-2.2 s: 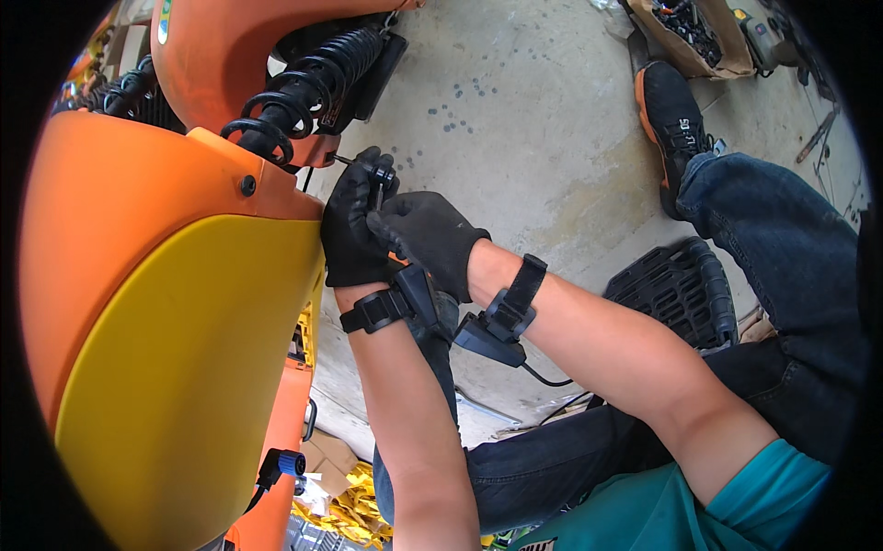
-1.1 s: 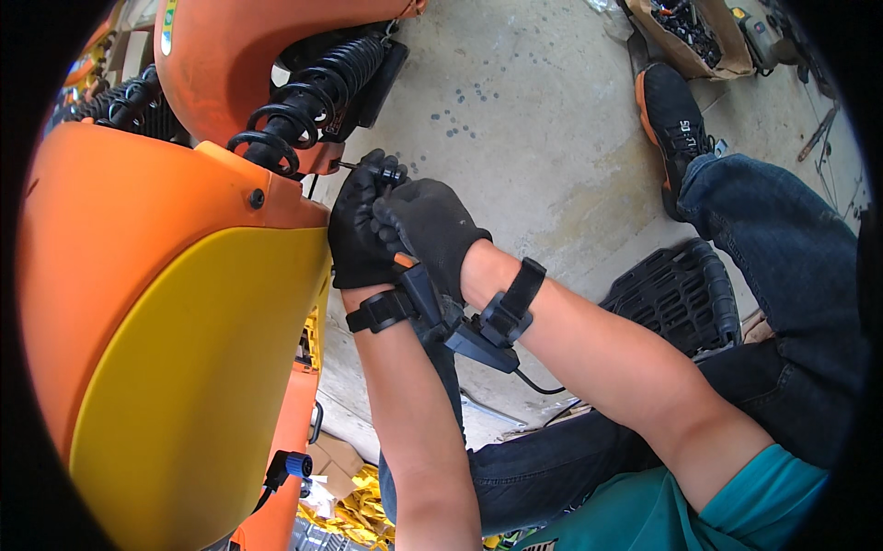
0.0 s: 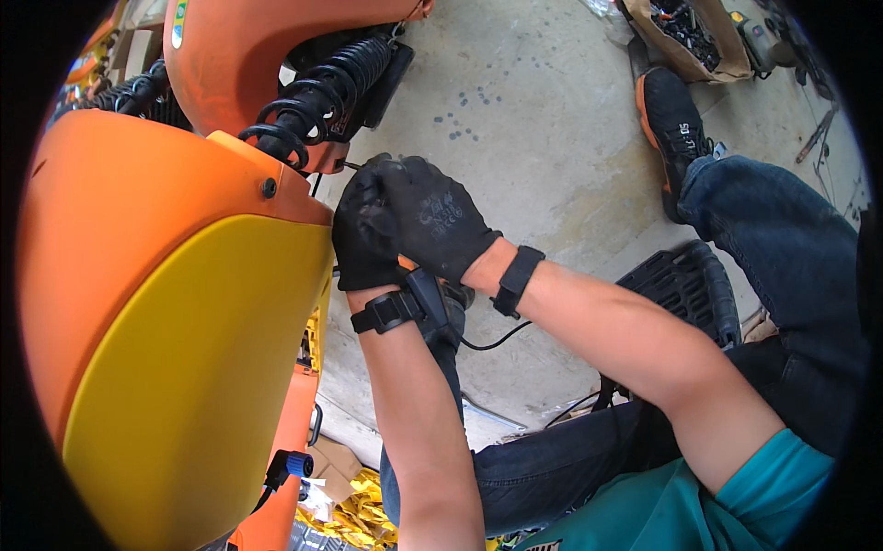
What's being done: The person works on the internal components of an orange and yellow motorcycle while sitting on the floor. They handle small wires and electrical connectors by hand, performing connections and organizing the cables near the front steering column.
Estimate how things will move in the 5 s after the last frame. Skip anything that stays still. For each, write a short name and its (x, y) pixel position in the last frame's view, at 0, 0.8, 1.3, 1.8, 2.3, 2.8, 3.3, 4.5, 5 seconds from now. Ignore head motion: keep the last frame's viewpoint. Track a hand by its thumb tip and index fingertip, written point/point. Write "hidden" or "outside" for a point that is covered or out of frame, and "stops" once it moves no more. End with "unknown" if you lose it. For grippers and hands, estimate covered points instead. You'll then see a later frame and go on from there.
left hand: (400, 191)/(397, 170) (381, 183)/(384, 162) (372, 183)/(385, 158) (359, 179)/(384, 163) (373, 183)/(382, 159) (394, 186)/(388, 169) (373, 179)/(380, 162) (374, 183)/(380, 157) (361, 186)/(372, 162)
right hand: (376, 215)/(380, 176) (371, 196)/(378, 172) (379, 202)/(377, 173) (373, 198)/(376, 170) (374, 201)/(377, 172) (383, 195)/(382, 172) (410, 176)/(410, 171) (391, 193)/(390, 199) (425, 180)/(414, 177)

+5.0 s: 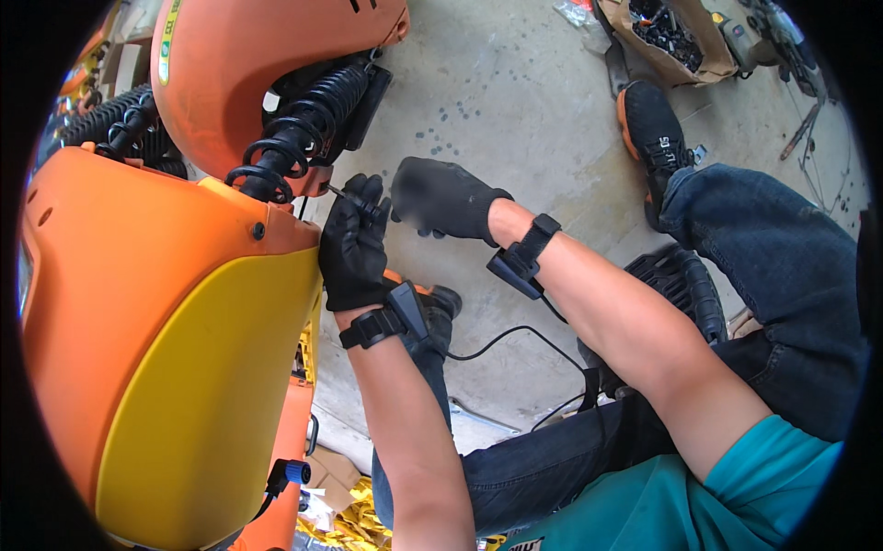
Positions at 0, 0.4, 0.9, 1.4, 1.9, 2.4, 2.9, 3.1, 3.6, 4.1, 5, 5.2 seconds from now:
left hand: (346, 205)/(356, 181) (346, 204)/(356, 179) (355, 205)/(359, 179) (350, 204)/(357, 178) (346, 204)/(355, 177) (350, 204)/(355, 181) (352, 206)/(359, 180) (364, 209)/(364, 180) (360, 203)/(363, 176) (355, 198)/(365, 167) (370, 199)/(368, 176) (376, 203)/(366, 174)
right hand: (407, 198)/(397, 195) (395, 189)/(388, 186) (392, 185)/(385, 182) (393, 184)/(388, 185) (390, 177)/(387, 176) (389, 188)/(385, 191) (377, 231)/(383, 200) (375, 224)/(380, 199) (372, 220)/(375, 189) (359, 208)/(372, 190) (359, 204)/(365, 197) (359, 200)/(368, 203)

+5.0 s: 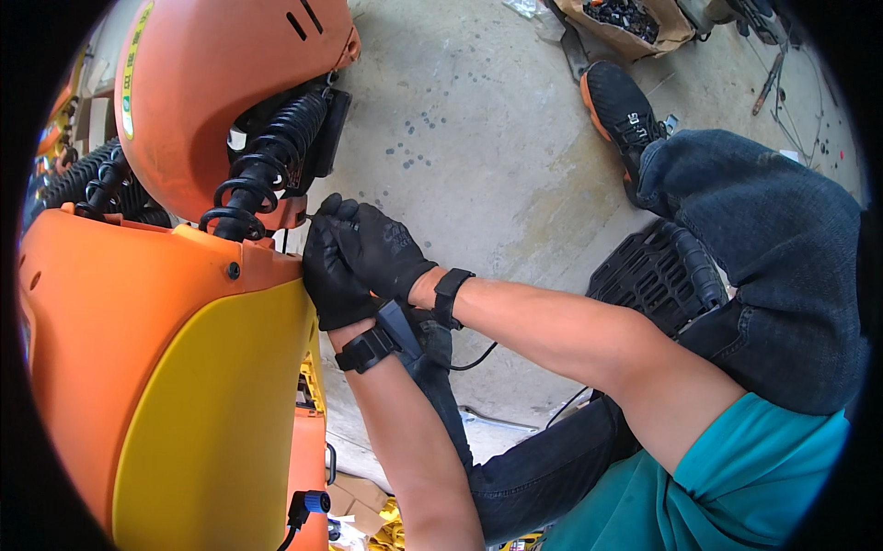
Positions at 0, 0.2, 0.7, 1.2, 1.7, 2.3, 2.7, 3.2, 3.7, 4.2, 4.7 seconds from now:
left hand: (348, 223)/(343, 200) (354, 225)/(341, 199) (346, 233)/(349, 212) (346, 232)/(344, 202) (358, 238)/(355, 211) (349, 230)/(342, 206) (353, 232)/(342, 206) (348, 227)/(342, 206) (330, 227)/(335, 204) (344, 221)/(343, 194) (341, 225)/(332, 201)
right hand: (338, 229)/(344, 221) (338, 225)/(348, 226) (331, 235)/(339, 230) (330, 217)/(323, 228) (336, 203)/(315, 216) (343, 234)/(347, 216) (343, 236)/(344, 212) (340, 230)/(346, 230) (341, 208)/(330, 252) (343, 199)/(344, 235) (331, 226)/(334, 246)

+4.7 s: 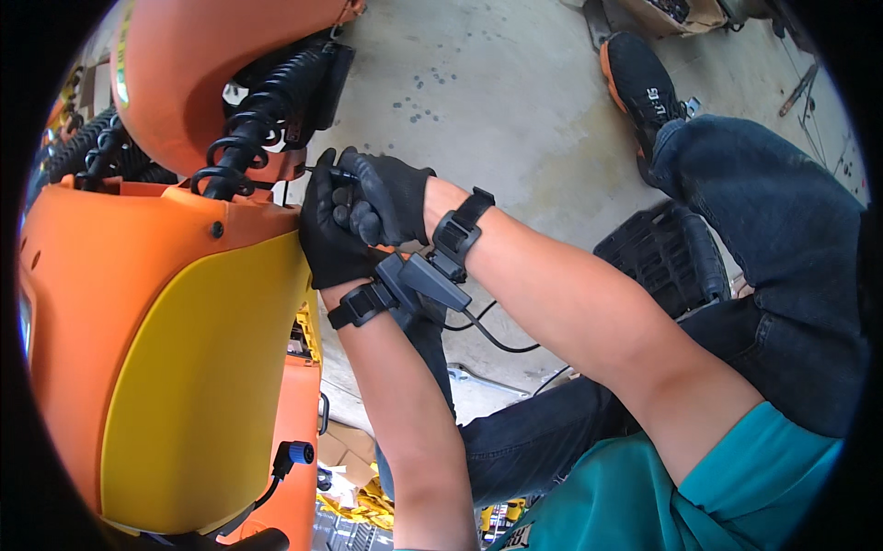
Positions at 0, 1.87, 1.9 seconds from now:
right hand: (330, 179)/(333, 200) (345, 197)/(357, 178) (344, 196)/(358, 177)

